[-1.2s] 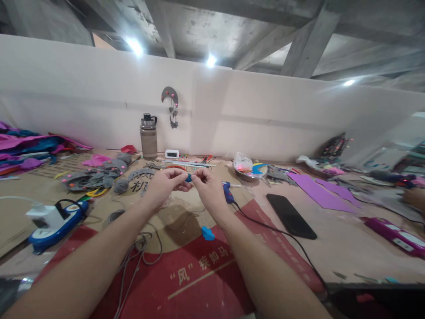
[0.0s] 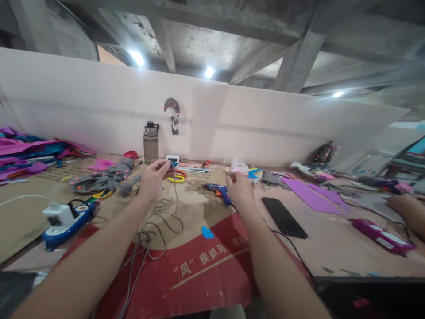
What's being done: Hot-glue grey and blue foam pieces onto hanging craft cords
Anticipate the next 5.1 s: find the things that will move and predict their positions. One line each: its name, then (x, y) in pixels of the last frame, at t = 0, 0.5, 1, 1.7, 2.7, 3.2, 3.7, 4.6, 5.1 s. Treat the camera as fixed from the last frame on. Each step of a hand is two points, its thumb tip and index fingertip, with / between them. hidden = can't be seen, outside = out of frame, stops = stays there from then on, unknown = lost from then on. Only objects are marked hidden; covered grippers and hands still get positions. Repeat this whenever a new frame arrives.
blue hot glue gun: (220, 191) (216, 178) (207, 172) stops
small blue foam piece: (174, 164) (180, 170) stops
left hand: (171, 162)/(171, 163) (178, 168)/(178, 170) stops
right hand: (227, 176)/(227, 178) (217, 186)/(217, 184) (206, 188)/(206, 185) (204, 187)/(203, 180) (203, 188)/(202, 183) (203, 188)/(202, 180) stops

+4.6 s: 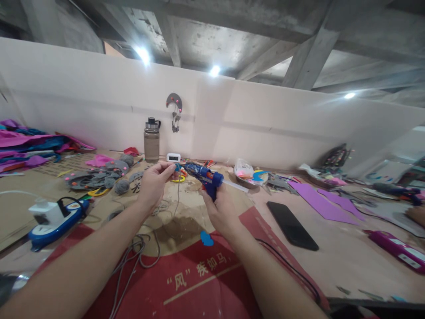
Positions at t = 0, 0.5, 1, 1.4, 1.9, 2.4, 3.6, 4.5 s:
blue hot glue gun: (207, 176) (207, 176) (214, 173) (215, 193) (226, 200) stops
small blue foam piece: (177, 167) (177, 166) (177, 167) (183, 174) (182, 172) (186, 176) (187, 177) (187, 180)
left hand: (176, 165)/(176, 167) (175, 165)/(175, 166) (175, 165)/(174, 167) (180, 175)/(181, 176) (179, 173)/(179, 173) (185, 173)/(184, 175) stops
right hand: (204, 189)/(204, 182) (204, 189)/(205, 181) (211, 185)/(211, 183) (220, 190)/(224, 193) (186, 175)/(189, 173) (192, 177)/(191, 179) (194, 175)/(197, 172) (193, 177)/(193, 179)

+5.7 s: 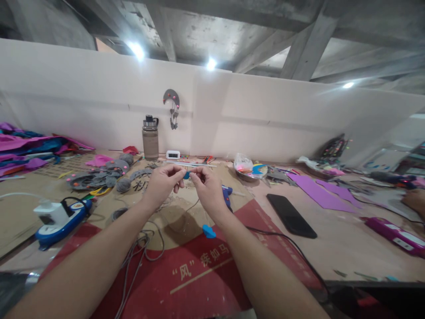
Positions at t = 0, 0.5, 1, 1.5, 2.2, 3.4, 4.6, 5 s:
blue hot glue gun: (226, 193) (226, 193) (226, 193) (226, 193) (226, 193) (220, 190) (209, 173) (207, 175)
small blue foam piece: (187, 175) (191, 175) (187, 174) (188, 173) (186, 171) (180, 161) (182, 164) (181, 164)
left hand: (186, 170)/(186, 176) (188, 169)/(190, 172) (186, 170)/(186, 173) (188, 170)/(189, 169) (185, 170)/(184, 170) (177, 161)/(177, 160) (180, 164)/(179, 164) (180, 166)/(178, 165)
right hand: (192, 173)/(192, 175) (197, 172)/(197, 175) (193, 174)/(193, 172) (194, 173)/(194, 173) (191, 175)/(190, 177) (221, 188)/(226, 188) (207, 189)/(205, 185) (204, 192)/(203, 187)

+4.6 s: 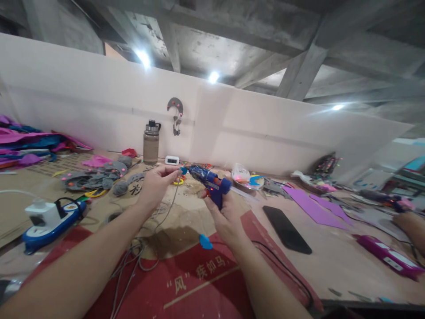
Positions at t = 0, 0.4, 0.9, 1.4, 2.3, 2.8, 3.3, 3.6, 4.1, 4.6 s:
blue hot glue gun: (211, 182) (208, 183) (208, 183) (208, 184) (213, 183) (219, 175) (222, 183) (225, 190) stops
small blue foam piece: (184, 170) (183, 171) (183, 171) (183, 171) (184, 170) (181, 168) (180, 169) (182, 171) (188, 176) (189, 179)
left hand: (182, 171)/(180, 170) (182, 172)/(180, 171) (182, 172)/(180, 171) (182, 172)/(180, 172) (182, 171)/(180, 172) (178, 169)/(177, 170) (177, 171)/(176, 170) (178, 173)/(178, 172) (188, 178)/(185, 178) (190, 178)/(187, 178)
right hand: (208, 197)/(205, 193) (205, 200)/(204, 195) (205, 200)/(203, 196) (205, 200)/(204, 194) (208, 199)/(207, 193) (214, 187)/(217, 184) unknown

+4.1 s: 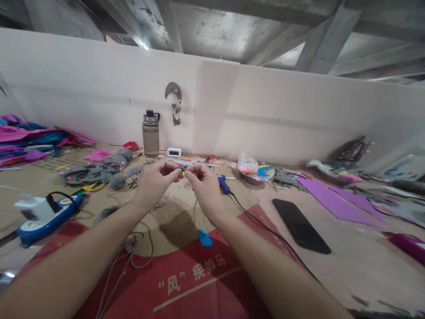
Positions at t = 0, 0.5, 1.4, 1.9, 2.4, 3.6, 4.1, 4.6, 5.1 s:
left hand: (182, 170)/(180, 170) (185, 170)/(182, 170) (183, 169)/(182, 171) (183, 170)/(181, 173) (183, 170)/(182, 171) (186, 173)/(184, 175) (182, 168)/(180, 170) (183, 168)/(178, 166) (182, 168)/(176, 161)

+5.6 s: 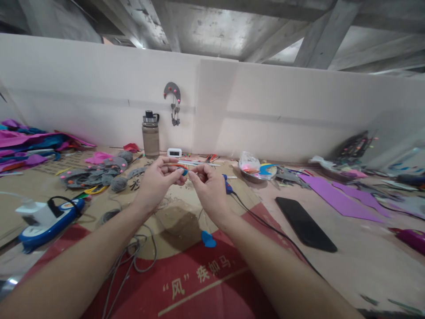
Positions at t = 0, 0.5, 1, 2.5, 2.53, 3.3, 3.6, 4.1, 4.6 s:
left hand: (184, 170)/(178, 161) (185, 171)/(179, 162) (187, 171)/(181, 163) (168, 161)/(170, 168) (168, 159)/(170, 169) (182, 169)/(183, 176) (181, 165)/(185, 175) (177, 162)/(183, 176) (185, 173)/(183, 165)

